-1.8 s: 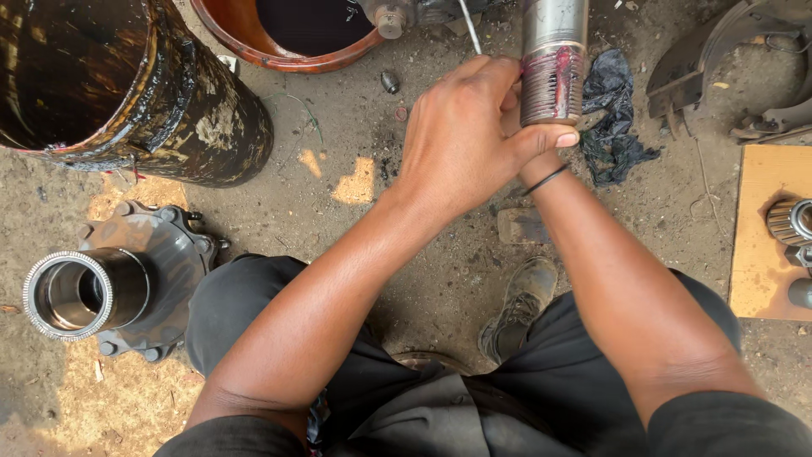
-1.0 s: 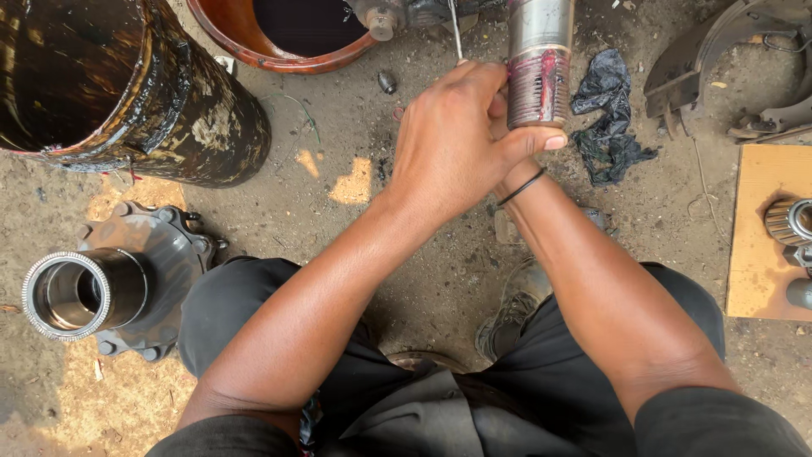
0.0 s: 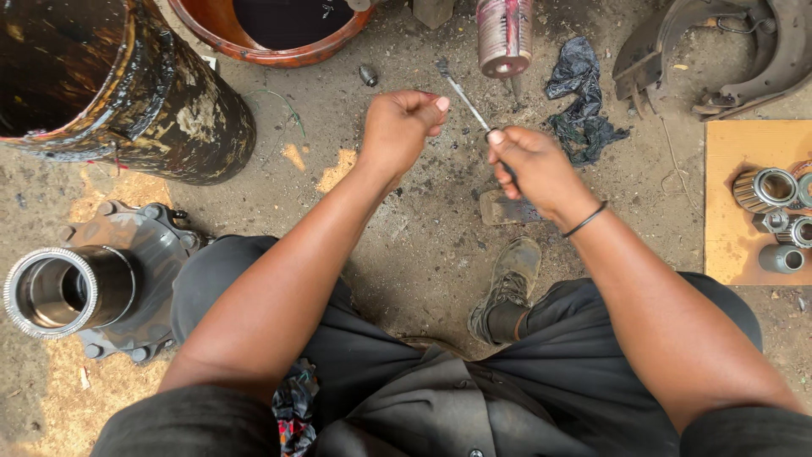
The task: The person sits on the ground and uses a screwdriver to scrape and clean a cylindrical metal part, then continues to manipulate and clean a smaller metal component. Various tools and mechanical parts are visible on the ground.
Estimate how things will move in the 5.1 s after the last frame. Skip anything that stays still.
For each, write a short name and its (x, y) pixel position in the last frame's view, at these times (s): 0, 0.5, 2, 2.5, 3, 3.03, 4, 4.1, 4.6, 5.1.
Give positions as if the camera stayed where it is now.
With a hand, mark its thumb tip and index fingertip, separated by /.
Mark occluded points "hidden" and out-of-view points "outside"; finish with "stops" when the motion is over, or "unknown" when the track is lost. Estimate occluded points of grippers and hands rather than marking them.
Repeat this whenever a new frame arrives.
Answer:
black-handled screwdriver: (487, 129) (451, 145) (476, 128) (474, 128) (481, 128) (484, 125) (469, 74) (447, 65) (413, 67) (414, 67)
left hand: (451, 103)/(447, 109) (425, 93)/(425, 99) (414, 98)/(405, 103) (414, 106)/(403, 98) (411, 114)/(426, 84) (410, 113)/(425, 82) (453, 70)/(442, 40) (447, 45)/(446, 45) (406, 5)/(414, 32) (401, 5)/(409, 34)
right hand: (495, 137)/(496, 161) (451, 160)/(459, 178) (472, 141)/(493, 154) (470, 143)/(494, 148) (480, 139)/(504, 157) (483, 137)/(507, 157) (471, 97)/(475, 78) (451, 88)/(452, 66) (415, 87)/(413, 105) (412, 84)/(414, 107)

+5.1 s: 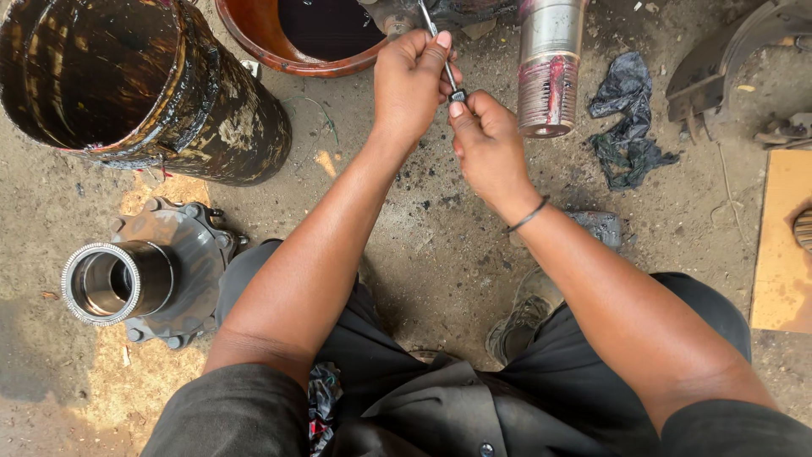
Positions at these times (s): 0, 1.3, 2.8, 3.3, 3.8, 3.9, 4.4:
black-handled screwdriver: (454, 90) (452, 99) (444, 63) (483, 9) (468, 36) (465, 41) (453, 64)
left hand: (446, 33)/(452, 59) (446, 36)/(453, 61) (446, 20)/(447, 41) (458, 0)/(473, 13) (430, 8)/(443, 9) (423, 19)/(438, 23) (459, 15)/(462, 32)
right hand: (451, 106)/(451, 127) (439, 143)/(454, 112) (439, 111)/(448, 72) (486, 29)/(498, 18) (431, 40)/(441, 31) (410, 60)/(419, 51) (446, 93)/(459, 76)

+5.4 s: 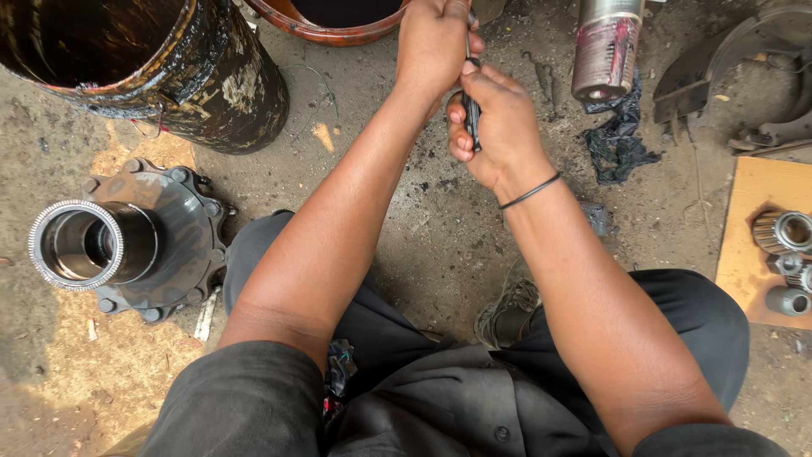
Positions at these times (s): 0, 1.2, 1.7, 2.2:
black-handled screwdriver: (469, 63) (475, 72) stops
left hand: outside/(472, 24) (476, 0)/(487, 30) (475, 6)/(488, 34) (468, 7)/(478, 28)
right hand: (469, 67)/(463, 77) (473, 81)/(468, 93) (473, 84)/(469, 92) (471, 75)/(468, 88)

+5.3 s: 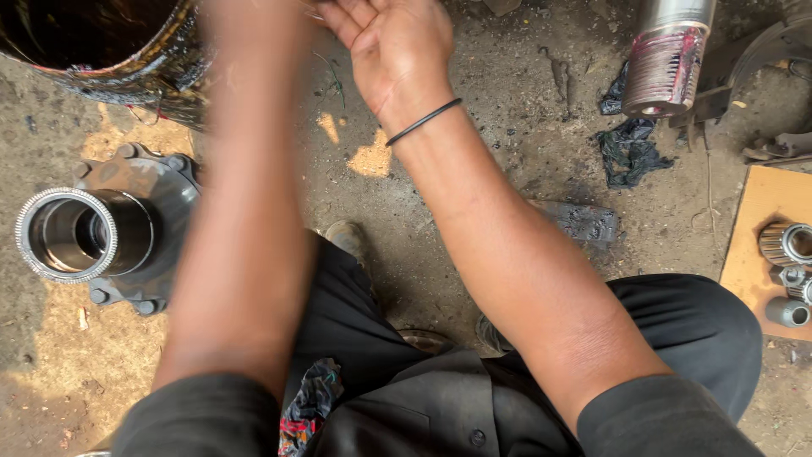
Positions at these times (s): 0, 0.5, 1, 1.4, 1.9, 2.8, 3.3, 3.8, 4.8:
black-handled screwdriver: hidden (372, 18) (448, 13) (496, 69) (495, 77) (505, 59) (501, 62) (486, 111) (492, 76)
right hand: outside outside outside (489, 73)/(479, 81) (487, 78)/(485, 72) (494, 99)/(512, 89) (479, 108)/(478, 90) (488, 114)/(534, 55) (493, 104)/(529, 33)

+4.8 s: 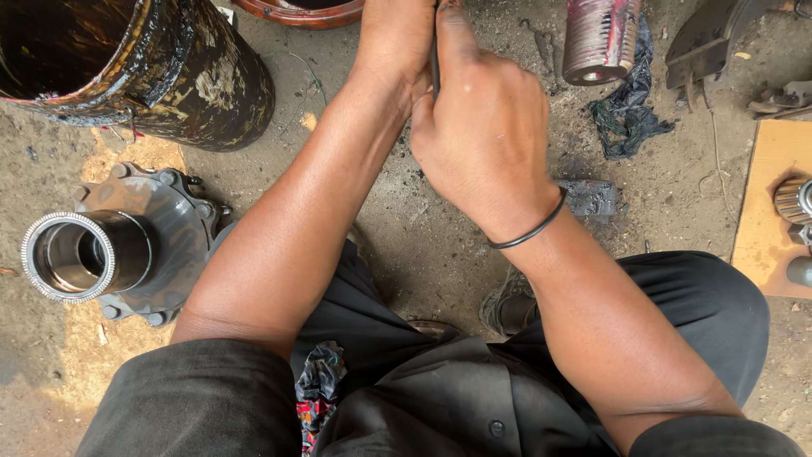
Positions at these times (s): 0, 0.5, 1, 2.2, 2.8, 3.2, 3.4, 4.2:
black-handled screwdriver: (435, 57) (434, 74) (443, 71) (427, 68) (440, 53) (444, 45) (455, 49) (453, 51)
left hand: outside outside/(445, 5) outside/(448, 7) outside/(454, 4) outside/(451, 7) outside/(449, 0) outside outside
right hand: (432, 84)/(452, 6) (428, 95)/(448, 22) (431, 104)/(459, 34) (426, 89)/(458, 6) (428, 95)/(459, 25) (432, 101)/(454, 28) (433, 89)/(433, 21) (436, 75)/(437, 45)

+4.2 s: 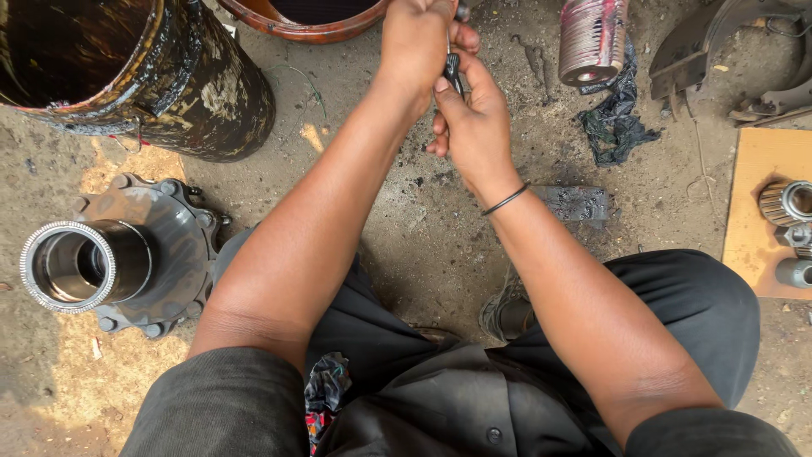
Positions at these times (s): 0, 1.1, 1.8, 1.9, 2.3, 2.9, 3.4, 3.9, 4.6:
black-handled screwdriver: (452, 60) (449, 53) (454, 57) (453, 57) (462, 62) (458, 69) (460, 32) (466, 52) (462, 56)
left hand: outside/(459, 10) outside/(446, 18) outside/(447, 21) outside/(448, 20) outside/(457, 27) outside/(463, 23) outside/(454, 12) outside/(463, 14) outside/(463, 11)
right hand: (436, 82)/(437, 54) (449, 66)/(440, 92) (443, 66)/(443, 81) (443, 67)/(442, 84) (512, 116)/(472, 128) (484, 83)/(450, 113) (486, 36)/(456, 79) (493, 55)/(464, 99) (486, 62)/(461, 102)

